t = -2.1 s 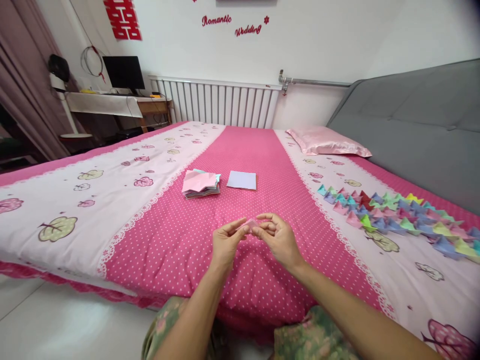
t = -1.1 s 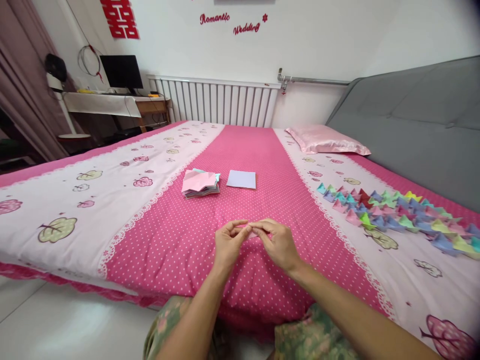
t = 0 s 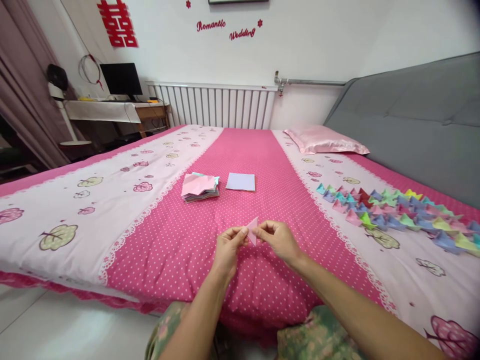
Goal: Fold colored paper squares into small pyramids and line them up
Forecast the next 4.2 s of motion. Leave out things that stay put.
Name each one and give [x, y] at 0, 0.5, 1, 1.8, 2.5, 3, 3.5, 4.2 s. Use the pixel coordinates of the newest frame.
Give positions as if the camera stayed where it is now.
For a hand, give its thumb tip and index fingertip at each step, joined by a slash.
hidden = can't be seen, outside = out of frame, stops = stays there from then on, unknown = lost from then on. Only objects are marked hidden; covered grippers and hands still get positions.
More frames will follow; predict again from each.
left hand: [248, 230]/[248, 231] [244, 228]/[243, 228] [244, 227]/[245, 228] [261, 235]/[267, 233] [255, 233]/[257, 226] [262, 237]/[263, 240] [264, 238]/[264, 240] [258, 234]/[254, 225]
right hand: [254, 228]/[257, 237] [250, 234]/[254, 244] [254, 230]/[250, 229] [262, 229]/[254, 226] [255, 231]/[246, 221] [258, 228]/[255, 231] [259, 225]/[262, 233] [257, 230]/[253, 227]

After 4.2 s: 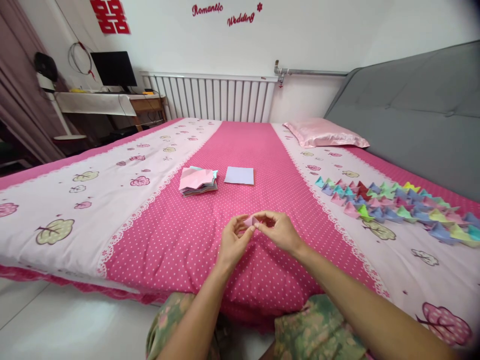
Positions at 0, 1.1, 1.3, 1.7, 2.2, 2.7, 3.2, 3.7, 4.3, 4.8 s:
pink origami paper pyramid: [250, 221] [249, 230] [248, 229] [250, 230] [252, 233] [251, 235] [252, 231] [254, 232] [254, 237] [252, 237]
left hand: [256, 227]/[252, 218] [248, 224]/[247, 223] [244, 222]/[244, 221] [242, 232]/[248, 225] [245, 231]/[249, 225] [244, 236]/[247, 228] [246, 234]/[252, 228] [247, 231]/[250, 235] [246, 239]/[250, 240] [244, 237]/[246, 241]
right hand: [255, 223]/[250, 220] [253, 230]/[253, 227] [253, 229]/[254, 226] [258, 228]/[256, 228] [261, 229]/[253, 229] [259, 234]/[251, 236] [255, 237]/[250, 236] [260, 238]/[254, 236] [256, 238]/[253, 241] [254, 239]/[254, 242]

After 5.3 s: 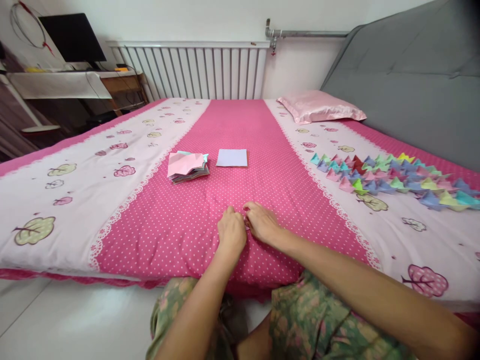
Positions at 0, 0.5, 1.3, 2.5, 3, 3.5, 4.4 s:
pink origami paper pyramid: [246, 220] [244, 223] [245, 220] [416, 186] [411, 187] [406, 200] [406, 200]
left hand: [238, 219]/[240, 223] [240, 220]/[241, 223] [215, 207]/[212, 201] unknown
right hand: [249, 219]/[244, 214] [247, 220]/[247, 223] [256, 217]/[252, 218] [435, 193]/[424, 190] [430, 192]/[421, 188] [432, 174]/[430, 170] [243, 172]/[244, 166]

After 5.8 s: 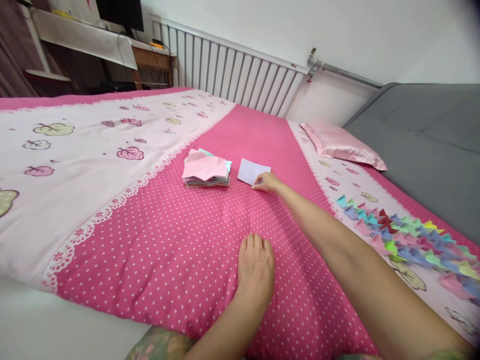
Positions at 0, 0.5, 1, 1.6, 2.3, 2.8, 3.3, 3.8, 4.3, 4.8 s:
lavender paper square: [253, 172] [252, 173] [252, 173] [253, 172] [253, 172] [257, 165] [269, 237] [275, 232] [267, 239] [274, 240]
left hand: [257, 261]/[265, 253] [256, 263]/[264, 253] [256, 261]/[264, 252] [256, 262]/[263, 253] [256, 262]/[264, 254] [260, 254]/[265, 250] [230, 226]/[233, 219] [270, 245]/[273, 224] [259, 234]/[258, 218] [241, 232]/[241, 219]
right hand: [252, 188]/[256, 185] [252, 187]/[253, 177] [253, 187]/[254, 178] [254, 185]/[254, 180] [255, 184]/[254, 181] [269, 169]/[267, 169] [278, 258]/[274, 256] [265, 235]/[260, 214] [266, 235]/[267, 218] unknown

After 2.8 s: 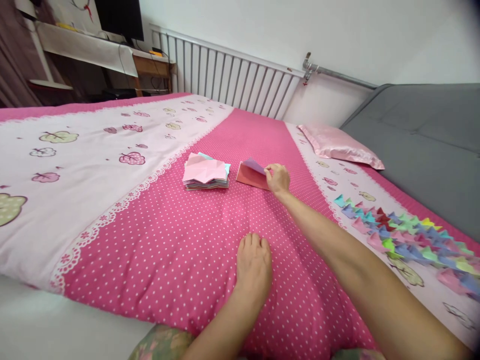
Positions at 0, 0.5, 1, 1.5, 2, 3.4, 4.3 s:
lavender paper square: [255, 167] [265, 234] [270, 231] [263, 237] [269, 238] [265, 273] [274, 273]
left hand: [259, 254]/[264, 250] [229, 227]/[232, 220] [269, 245]/[272, 224] [258, 234]/[257, 218] [240, 233]/[240, 220] [240, 248]/[249, 243] [252, 254]/[259, 244]
right hand: [267, 171]/[265, 171] [277, 257]/[273, 255] [263, 235]/[258, 215] [265, 235]/[266, 219] unknown

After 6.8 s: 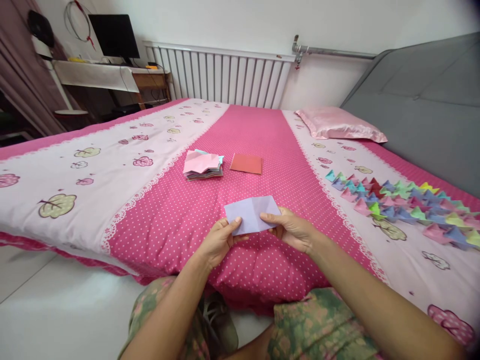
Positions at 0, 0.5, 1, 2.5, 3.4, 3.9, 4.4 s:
lavender paper square: [252, 215] [259, 218] [255, 218] [263, 238] [265, 227] [266, 231] [262, 234]
left hand: [243, 220]/[248, 216] [248, 224]/[243, 208] [253, 226]/[261, 220] [256, 230]/[254, 242] [255, 231]/[254, 214] [258, 233]/[259, 222] [254, 227]/[253, 223]
right hand: [260, 216]/[255, 209] [253, 225]/[249, 216] [250, 229]/[252, 229] [253, 225]/[254, 227] [263, 207]/[258, 217] [262, 207]/[255, 217] [259, 210]/[251, 222]

